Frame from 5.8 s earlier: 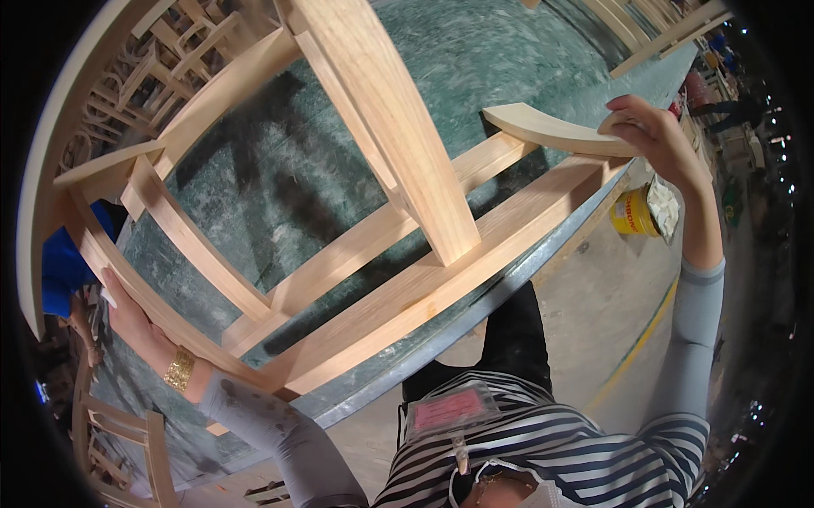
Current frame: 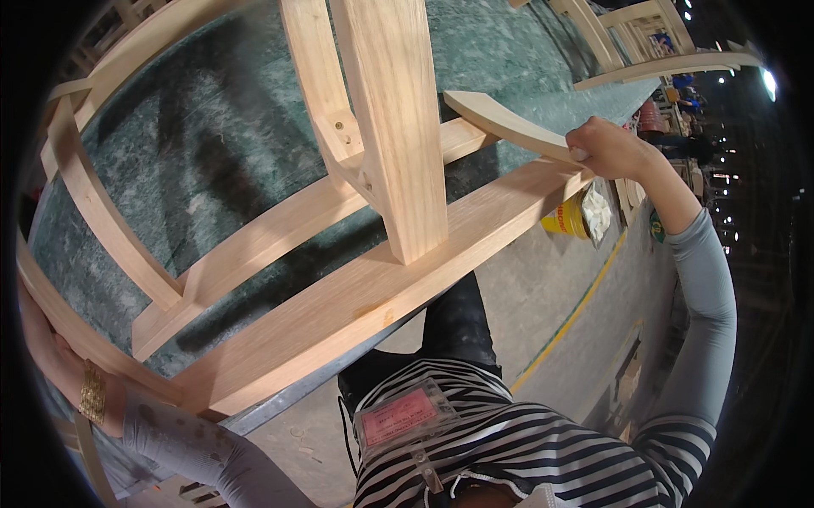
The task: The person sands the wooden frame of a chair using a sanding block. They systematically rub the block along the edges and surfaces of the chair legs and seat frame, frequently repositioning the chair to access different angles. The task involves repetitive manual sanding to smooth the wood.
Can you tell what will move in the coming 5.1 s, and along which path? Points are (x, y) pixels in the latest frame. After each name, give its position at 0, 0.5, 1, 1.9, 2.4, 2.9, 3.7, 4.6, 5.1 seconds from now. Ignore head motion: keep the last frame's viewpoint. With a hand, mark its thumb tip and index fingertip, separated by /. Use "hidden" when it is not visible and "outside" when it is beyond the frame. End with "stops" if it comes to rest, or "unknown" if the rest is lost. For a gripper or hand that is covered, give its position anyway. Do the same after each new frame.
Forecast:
wooden chair frame: (337, 190) (336, 190) (323, 190) (146, 153) (147, 179) (185, 166) (260, 102) (267, 145) (273, 152)
crumpled tan sandpaper: (579, 154) (576, 152) (590, 176) (400, 280) (400, 280) (400, 280) hidden hidden hidden
oblong white sanding pad: hidden hidden hidden hidden (169, 179) (214, 160) (328, 128) (468, 127) hidden
jagged white sanding pad: hidden hidden hidden hidden (213, 170) (269, 156) stops
small white sanding pad: hidden hidden hidden hidden (154, 250) (218, 203) (227, 212) stops
right hand: (587, 157)/(581, 150) (586, 158)/(579, 152) (561, 182)/(557, 163) (387, 138)/(441, 40) (376, 137)/(427, 49) (404, 158)/(450, 83) (367, 122)/(364, 110) (475, 127)/(471, 121) (480, 130)/(478, 121)

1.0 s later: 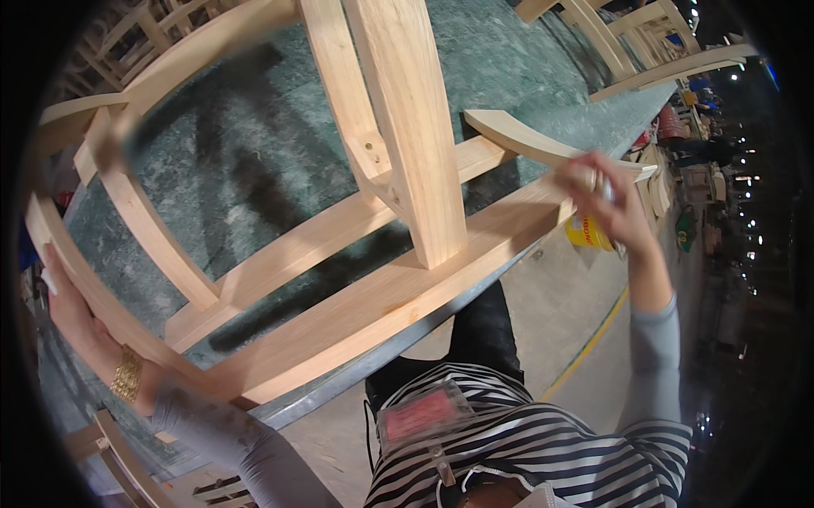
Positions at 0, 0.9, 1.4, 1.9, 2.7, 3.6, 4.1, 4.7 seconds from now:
wooden chair frame: (356, 203) (204, 162) (202, 184) (239, 176) (299, 123) (315, 161) (320, 167) (329, 216)
crumpled tan sandpaper: (598, 185) (428, 289) (428, 289) (428, 289) hidden hidden hidden hidden
oblong white sanding pad: (48, 279) (64, 268) (221, 187) (254, 174) (361, 147) (490, 144) hidden hidden
jagged white sanding pad: (48, 279) (61, 272) (260, 181) (305, 171) stops
small white sanding pad: (48, 279) (49, 293) (218, 239) (260, 211) (269, 221) stops
left hand: (50, 246)/(66, 250) (60, 241)/(73, 248) (218, 165)/(225, 158) (249, 154)/(255, 161) (372, 146)/(376, 142) (508, 134)/(431, 70) (501, 108)/(422, 48) (508, 100)/(436, 50)
right hand: (571, 192)/(568, 175) (414, 157)/(456, 71) (405, 156)/(444, 78) (429, 174)/(467, 107) (397, 141)/(393, 130) (498, 144)/(494, 138) stops

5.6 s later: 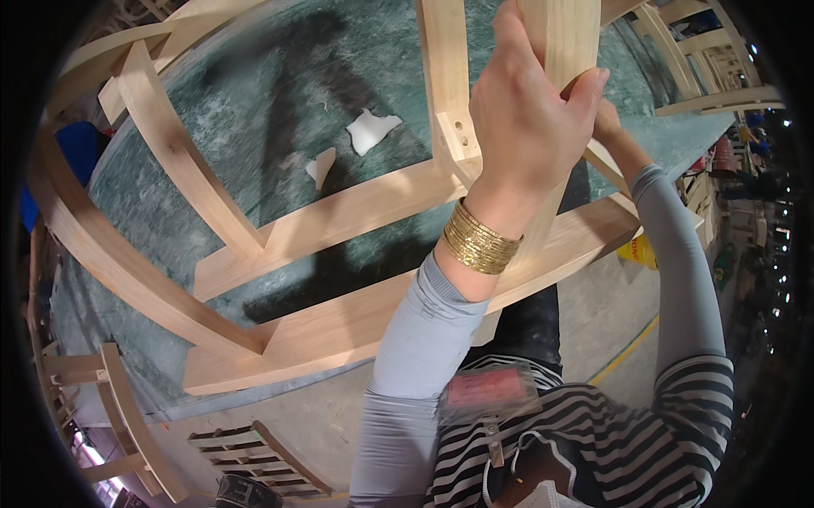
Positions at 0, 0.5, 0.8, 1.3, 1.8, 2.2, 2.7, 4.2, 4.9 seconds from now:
wooden chair frame: (407, 178) (411, 187) (409, 188) (413, 189) (423, 192) (433, 189) (430, 195) (470, 137) (466, 112)
oblong white sanding pad: hidden hidden hidden hidden hidden (619, 166) (652, 170) (666, 200) (662, 189)
left hand: (618, 63)/(554, 10) (610, 63)/(555, 7) (600, 55)/(541, 1) (605, 53)/(552, 4) (607, 60)/(551, 3) (609, 57)/(549, 3) (606, 50)/outside outside outside
right hand: (577, 114)/(575, 110) (583, 145)/(580, 143) (591, 170)/(588, 163) (578, 126)/(581, 117) (605, 169)/(604, 165) (623, 185)/(624, 174) (656, 182)/(651, 168) (671, 212)/(669, 197) (667, 197)/(665, 189)

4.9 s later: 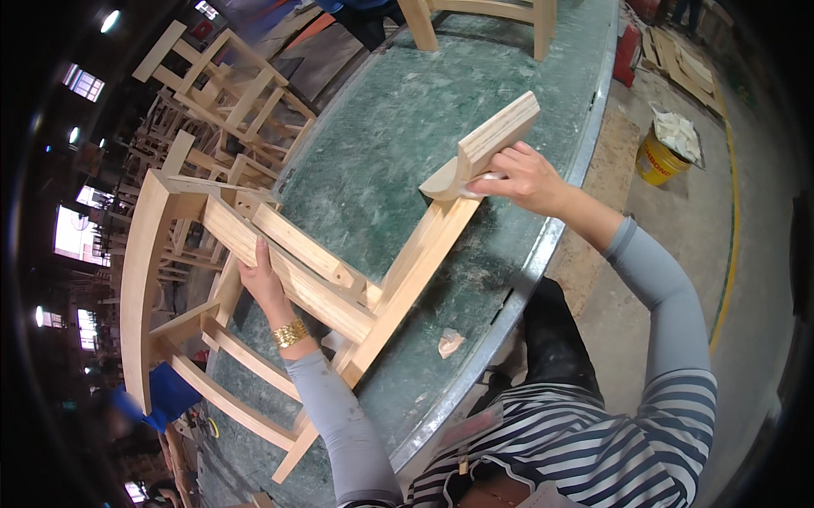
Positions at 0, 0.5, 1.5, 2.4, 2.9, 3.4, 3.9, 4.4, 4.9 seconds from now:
wooden chair frame: (324, 286) (313, 275) (295, 279) (301, 296) (290, 302) (291, 295) (242, 374) (207, 373) (195, 355)
oblong white sanding pad: (481, 185) (452, 181) (511, 126) (491, 125) (489, 112) (486, 96) (295, 92) (286, 96) (332, 134)
left hand: (260, 237)/(252, 233) (257, 234)/(254, 230) (256, 213)/(259, 218) (334, 390)/(337, 393) (347, 364)/(315, 359) (344, 420)/(321, 420) (329, 503)/outside (240, 491)/(237, 493) (195, 464)/(206, 476)
right hand: (497, 180)/(479, 184) (475, 182)/(465, 184) (521, 120)/(516, 115) (480, 111)/(475, 108) (478, 105)/(476, 105) (464, 86)/(461, 90) (291, 84)/(294, 94) (288, 86)/(288, 87) (330, 126)/(330, 125)

